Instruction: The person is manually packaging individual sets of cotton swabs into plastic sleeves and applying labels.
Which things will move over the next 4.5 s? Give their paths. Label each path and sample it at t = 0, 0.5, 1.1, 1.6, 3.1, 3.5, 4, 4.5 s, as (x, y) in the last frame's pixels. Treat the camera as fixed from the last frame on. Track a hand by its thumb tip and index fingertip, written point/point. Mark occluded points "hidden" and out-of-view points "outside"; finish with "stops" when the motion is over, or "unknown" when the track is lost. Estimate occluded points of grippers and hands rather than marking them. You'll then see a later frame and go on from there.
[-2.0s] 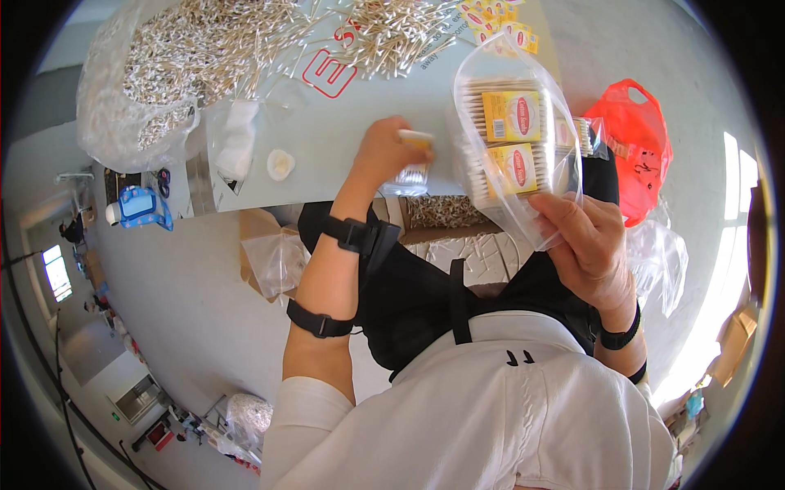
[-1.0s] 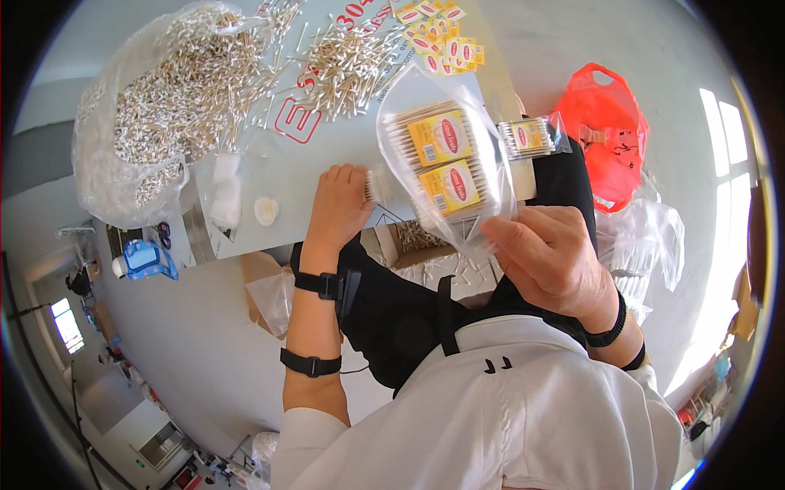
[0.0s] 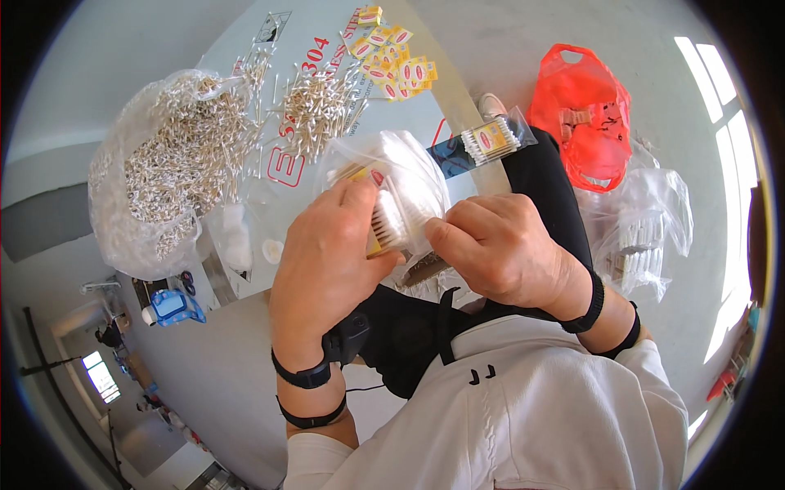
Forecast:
large clear zip bag of cotton swab packs: (399, 190) (399, 177) (404, 182) (396, 178) (381, 170) (381, 166) (387, 167) (375, 164)
stack of yellow-labelled cotton swab packs: (378, 211) (382, 195) (392, 195) (386, 172) (367, 160) (369, 160) (382, 153) (363, 160)
left hand: (393, 249)/(375, 197) (400, 186)/(365, 156) (381, 184)/(375, 144) (349, 125)/(344, 112) (369, 217)/(356, 188) (365, 220)/(360, 191) (374, 207)/(384, 173) (352, 204)/(347, 177)
right hand: (450, 252)/(454, 239) (438, 233)/(433, 213) (449, 247)/(452, 234) (421, 264)/(422, 245) (424, 158)/(426, 161) (432, 166)/(427, 163) (422, 164)/(419, 164) (417, 151)/(411, 142)

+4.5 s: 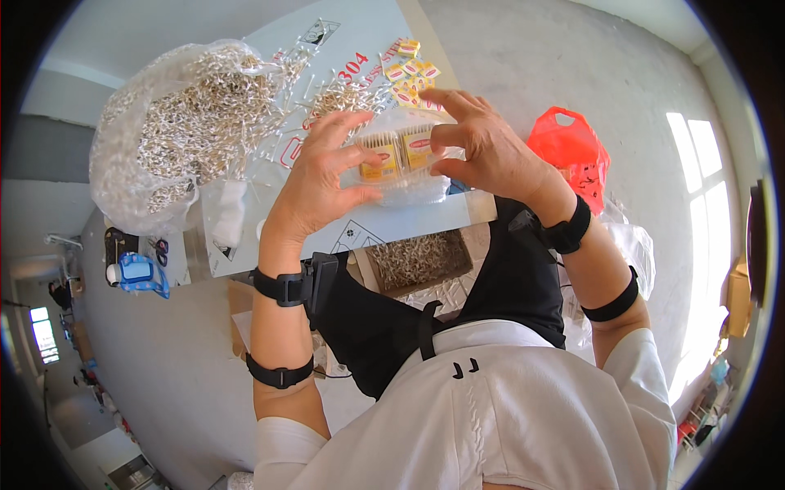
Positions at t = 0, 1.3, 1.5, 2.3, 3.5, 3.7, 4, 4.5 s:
large clear zip bag of cotton swab packs: (404, 157) (413, 176) (403, 177) (404, 177) (374, 187) (373, 191) (392, 180) (396, 174)
left hand: (375, 187)/(379, 162) (384, 179)/(380, 163) (379, 175)/(373, 167) (373, 185)/(363, 181) (332, 179)/(330, 180) (336, 185)/(331, 187) (330, 185)/(321, 188) (325, 188)/(318, 186)
right hand: (439, 154)/(436, 146) (434, 153)/(441, 146) (428, 158)/(432, 146) (431, 163)/(435, 156) (371, 182)/(368, 164) (359, 182)/(365, 175) (405, 163)/(414, 158) (470, 140)/(471, 135)

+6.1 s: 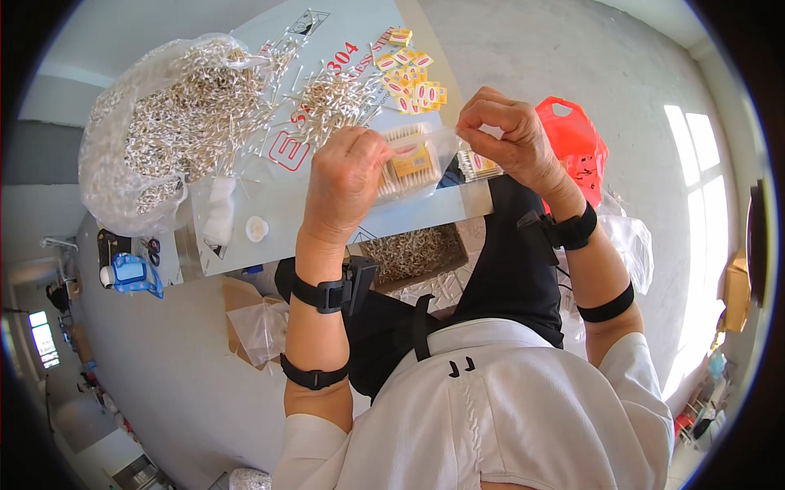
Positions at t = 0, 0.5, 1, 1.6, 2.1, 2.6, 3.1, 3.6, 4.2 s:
large clear zip bag of cotton swab packs: (404, 163) (407, 165) (405, 165) (407, 168) (402, 165) (394, 165) (400, 172) (381, 180) (387, 172)
left hand: (385, 152)/(380, 145) (385, 149)/(386, 143) (380, 151)/(378, 148) (379, 147)/(379, 144) (359, 158)/(361, 157) (327, 186)/(320, 182) (335, 188)/(324, 189) (302, 191)/(302, 187) (360, 149)/(351, 153)
right hand: (464, 135)/(468, 131) (438, 144)/(439, 130) (434, 142)/(439, 138) (415, 142)/(413, 128) (422, 138)/(433, 137) (445, 130)/(455, 130) (462, 133)/(467, 136) (424, 140)/(432, 142) (442, 112)/(439, 114)

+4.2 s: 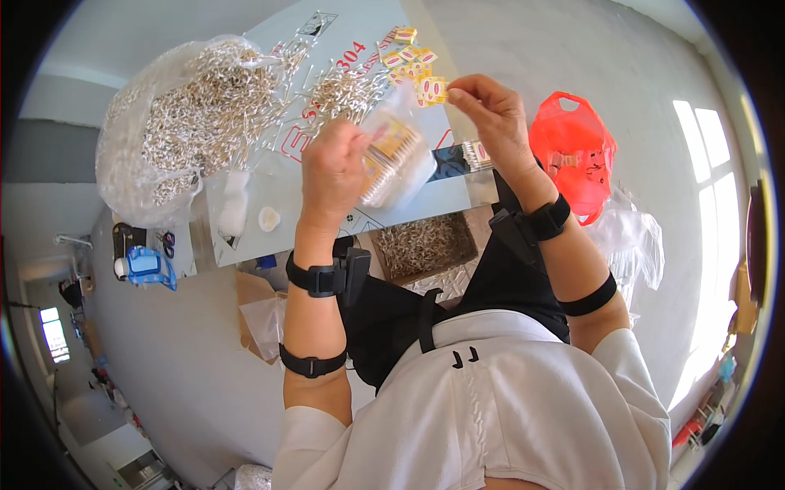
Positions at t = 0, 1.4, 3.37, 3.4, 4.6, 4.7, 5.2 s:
large clear zip bag of cotton swab packs: (392, 159) (397, 172) (393, 178) stops
left hand: (367, 138)/(358, 142) (341, 196)/(343, 210) (333, 193)/(335, 193) stops
right hand: (443, 101)/(440, 104) (340, 231)/(335, 175) (451, 153)/(440, 138) (451, 154)/(439, 139) (437, 172)/(425, 152) (432, 172)/(421, 153) (421, 176)/(410, 159)

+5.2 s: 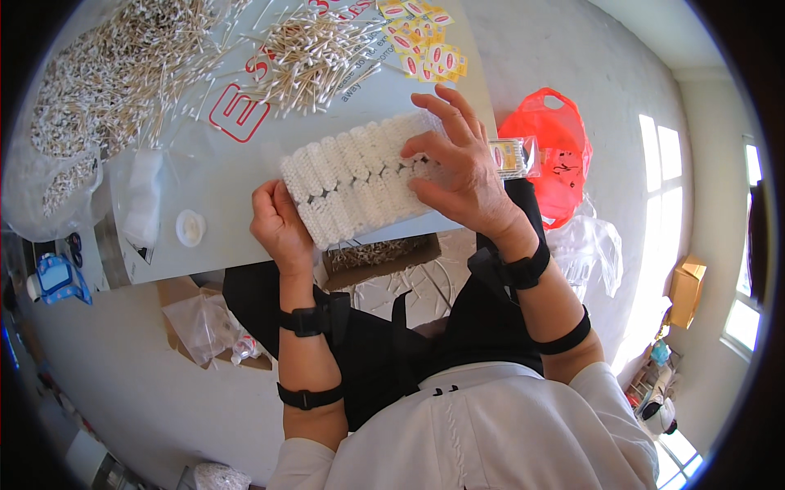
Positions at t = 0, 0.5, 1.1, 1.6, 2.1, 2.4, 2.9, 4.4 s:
large clear zip bag of cotton swab packs: (372, 175) (377, 178) (378, 175) (375, 177) (374, 176) (374, 176) (374, 176) (449, 252)
left hand: (280, 182)/(280, 182) (284, 180)/(284, 181) (287, 179)/(286, 179) (289, 180)/(287, 179) (290, 178)/(290, 179) (292, 177)/(290, 179) (293, 176)/(294, 180) (415, 229)/(418, 236)
right hand: (423, 182)/(415, 157) (410, 180)/(402, 157) (397, 185)/(388, 162) (381, 192)/(372, 164) (372, 195)/(361, 166) (363, 201)/(349, 172) (347, 208)/(337, 178) (503, 190)/(506, 183)

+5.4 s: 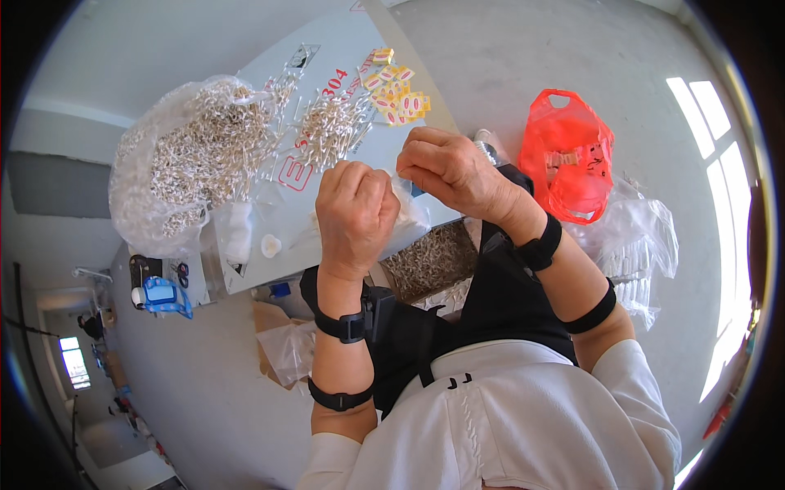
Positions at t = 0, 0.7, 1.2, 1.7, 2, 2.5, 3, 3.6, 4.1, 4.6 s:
large clear zip bag of cotton swab packs: (399, 211) (373, 215) (371, 216) (366, 217) (371, 210) (364, 215) (357, 220) stops
left hand: (383, 184)/(384, 180) (332, 216)/(333, 215) (342, 208)/(339, 208) (296, 231)/(296, 232) (258, 246)/(250, 237) (310, 215)/(303, 214) (327, 208)/(323, 205) (322, 214)/(317, 214) (305, 224)/(294, 211) (322, 217)/(313, 218)
right hand: (406, 175)/(409, 170) (409, 188)/(416, 179) (379, 197)/(381, 192) (376, 189)/(380, 188) (386, 178)/(394, 177) (367, 183)/(365, 173) (359, 194)/(362, 186) (350, 210)/(356, 202) (348, 213)/(356, 205) (360, 209)/(365, 201)

